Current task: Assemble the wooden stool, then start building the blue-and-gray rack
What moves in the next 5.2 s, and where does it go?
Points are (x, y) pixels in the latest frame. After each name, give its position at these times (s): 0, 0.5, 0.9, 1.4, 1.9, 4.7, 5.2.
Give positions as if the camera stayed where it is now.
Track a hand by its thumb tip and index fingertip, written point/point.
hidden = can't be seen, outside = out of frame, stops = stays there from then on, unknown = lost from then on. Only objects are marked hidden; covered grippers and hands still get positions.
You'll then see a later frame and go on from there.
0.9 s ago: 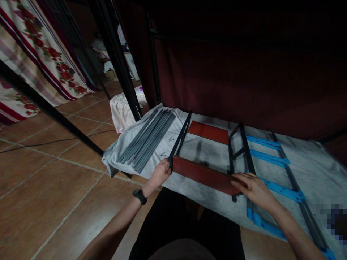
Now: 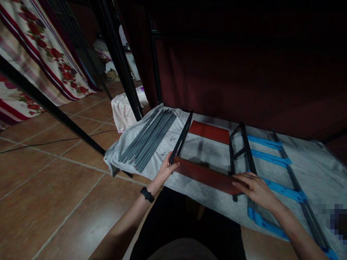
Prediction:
right hand: (234, 183)/(230, 180) (241, 178)/(234, 169) (260, 187)/(254, 179) (243, 196)/(235, 191) (241, 195)/(237, 194) stops

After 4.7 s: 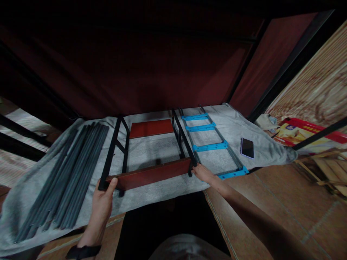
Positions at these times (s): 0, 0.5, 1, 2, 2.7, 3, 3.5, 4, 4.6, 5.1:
black-framed stool with red wooden boards: (152, 154) (153, 154) (153, 154) (153, 154) (150, 154) (147, 156) (147, 157) (147, 157) (144, 158) (143, 158)
right hand: (194, 171)/(192, 173) (194, 171)/(193, 174) (193, 171)/(192, 173) (193, 171)/(193, 174) (197, 157)/(194, 151) (185, 164)/(180, 156) (149, 178)/(139, 172) (151, 177)/(141, 174) (142, 183)/(127, 176) (117, 190)/(92, 188)

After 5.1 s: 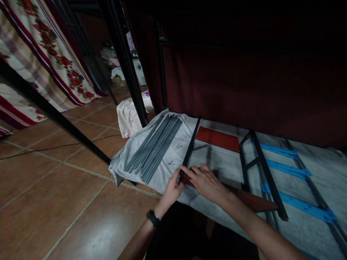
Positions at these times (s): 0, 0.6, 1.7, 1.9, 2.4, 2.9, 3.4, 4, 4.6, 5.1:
black-framed stool with red wooden boards: (220, 165) (218, 166) (212, 168) (211, 168) (208, 168) (213, 167) (216, 166) (213, 167) (212, 167) (215, 166)
small metal screw: hidden (169, 162) (177, 168) stops
left hand: (183, 183)/(183, 168) (170, 165)/(172, 164) (173, 168)/(177, 169) (174, 168)/(177, 169) (176, 168)/(181, 168) (177, 168)/(182, 169) (177, 167)/(180, 170) (178, 168)/(181, 170) (177, 169)/(182, 170) (178, 169)/(183, 168)

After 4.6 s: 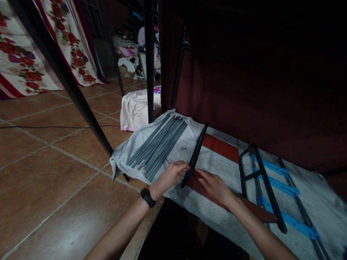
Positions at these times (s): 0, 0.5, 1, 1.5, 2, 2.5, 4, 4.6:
left hand: (187, 170)/(192, 172) (188, 170)/(193, 170) (191, 170)/(192, 169) (192, 169)/(192, 168) stops

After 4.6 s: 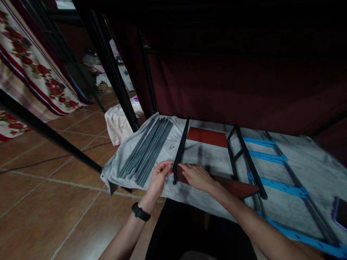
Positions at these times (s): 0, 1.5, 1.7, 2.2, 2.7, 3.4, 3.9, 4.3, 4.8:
small metal screw: hidden hidden hidden hidden hidden (167, 164) (157, 174) (242, 218) (293, 221)
left hand: (173, 164)/(173, 163) (174, 164)/(173, 166) (174, 164)/(173, 165) (174, 165)/(173, 167) (173, 164)/(174, 165) (166, 168)/(170, 167) (158, 174)/(156, 175) (232, 220)/(244, 220) (285, 226)/(298, 225)
right hand: (184, 173)/(178, 166) (183, 172)/(179, 166) (185, 172)/(181, 166) (189, 174)/(185, 168) (193, 175)/(188, 168) (216, 196)/(208, 183) (222, 225)/(210, 213) (242, 224)/(233, 218) (299, 222)/(283, 221)

